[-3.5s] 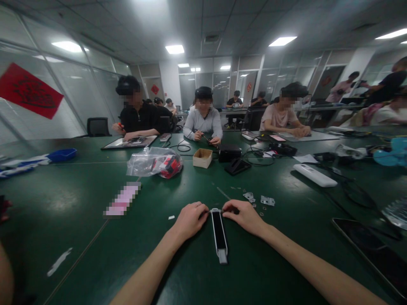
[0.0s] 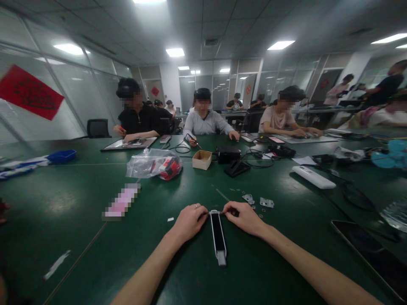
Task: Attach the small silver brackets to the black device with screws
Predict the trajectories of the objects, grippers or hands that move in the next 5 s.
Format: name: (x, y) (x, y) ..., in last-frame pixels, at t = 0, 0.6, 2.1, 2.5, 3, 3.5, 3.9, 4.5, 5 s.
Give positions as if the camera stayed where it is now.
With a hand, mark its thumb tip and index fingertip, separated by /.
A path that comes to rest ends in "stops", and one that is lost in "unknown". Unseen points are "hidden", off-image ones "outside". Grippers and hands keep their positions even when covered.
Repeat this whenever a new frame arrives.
right hand: (226, 213)/(223, 214) (225, 213)/(222, 212) (224, 215)/(221, 213) (224, 215)/(220, 213) (221, 215)/(218, 213) (235, 204)/(231, 201) (258, 192)/(255, 191) (257, 206)/(252, 206) (258, 207)/(257, 209)

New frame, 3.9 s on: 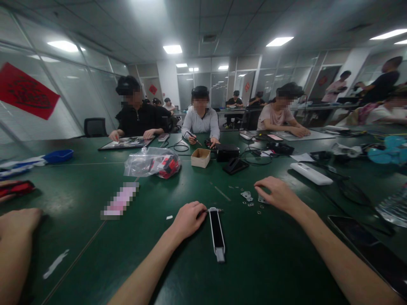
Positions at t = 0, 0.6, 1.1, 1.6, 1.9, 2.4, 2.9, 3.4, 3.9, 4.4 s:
right hand: (257, 189)/(253, 189) (256, 203)/(251, 204) (256, 205)/(255, 206) (246, 200)/(246, 201) (229, 206)/(225, 205) (227, 208)/(222, 208) (229, 210)/(220, 208) (228, 211)/(220, 210) (228, 212)/(221, 210) (225, 210)/(221, 211)

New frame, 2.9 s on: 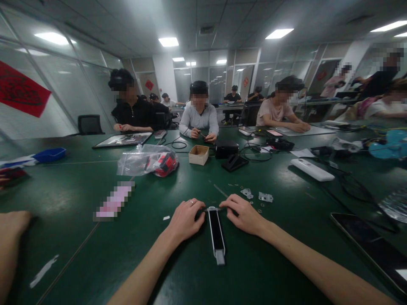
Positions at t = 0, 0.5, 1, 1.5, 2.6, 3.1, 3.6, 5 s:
right hand: (229, 210)/(220, 207) (228, 211)/(220, 209) (228, 211)/(220, 209) (225, 209)/(220, 211) (227, 209)/(224, 209) (225, 212)/(222, 211) (224, 211)/(222, 211) (262, 212)/(261, 214)

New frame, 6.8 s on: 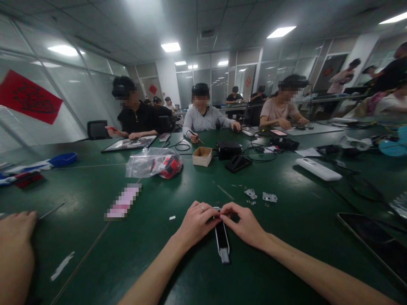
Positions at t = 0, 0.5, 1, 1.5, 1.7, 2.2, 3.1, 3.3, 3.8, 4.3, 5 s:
left hand: (220, 218)/(219, 216) (211, 212)/(211, 211) (206, 214)/(207, 212) (207, 213)/(207, 212) (207, 212)/(208, 211) (207, 211)/(209, 211) (208, 211)/(210, 211) (208, 210)/(211, 211) (207, 209)/(211, 208) (208, 210)/(212, 210) (208, 212)/(211, 211)
right hand: (222, 216)/(221, 215) (231, 206)/(228, 204) (229, 211)/(226, 208) (228, 210)/(225, 211) stops

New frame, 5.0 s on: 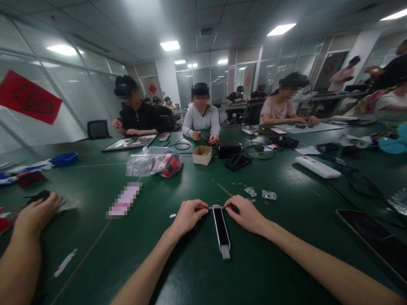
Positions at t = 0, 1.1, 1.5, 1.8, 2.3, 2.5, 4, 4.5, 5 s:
left hand: (208, 210)/(210, 209) (211, 210)/(214, 208) (211, 210)/(213, 208) (211, 210)/(212, 209) (211, 210)/(212, 209) (210, 211)/(211, 209) (220, 215)/(219, 212) (220, 212)/(220, 211) (217, 211)/(219, 210)
right hand: (227, 208)/(225, 209) (228, 208)/(224, 209) (253, 185)/(251, 186) (256, 189)/(249, 185) (254, 190)/(249, 190) (250, 195)/(248, 195) (221, 212)/(220, 215) stops

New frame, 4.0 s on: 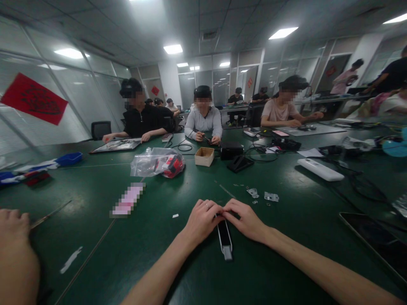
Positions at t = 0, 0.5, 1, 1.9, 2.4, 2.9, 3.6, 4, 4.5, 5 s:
small silver bracket: (253, 193) (253, 193) (253, 193) (253, 193) (253, 193) (253, 193) (253, 193) (253, 191) (252, 189) (222, 208)
left hand: (222, 216)/(222, 213) (223, 213)/(223, 212) (219, 211)/(221, 211) (208, 212)/(210, 211) (211, 212)/(213, 212) (212, 211)/(214, 210) (212, 212)/(214, 210) (212, 213)/(214, 208) (212, 209)/(212, 203) (221, 214)/(219, 213)
right hand: (224, 213)/(223, 216) (225, 211)/(224, 215) (225, 213)/(222, 214) (229, 209)/(228, 210) (229, 210)/(227, 210) (229, 210)/(227, 210) (228, 211)/(224, 208) (234, 202)/(232, 197) (255, 185)/(257, 190) (227, 207)/(224, 210)

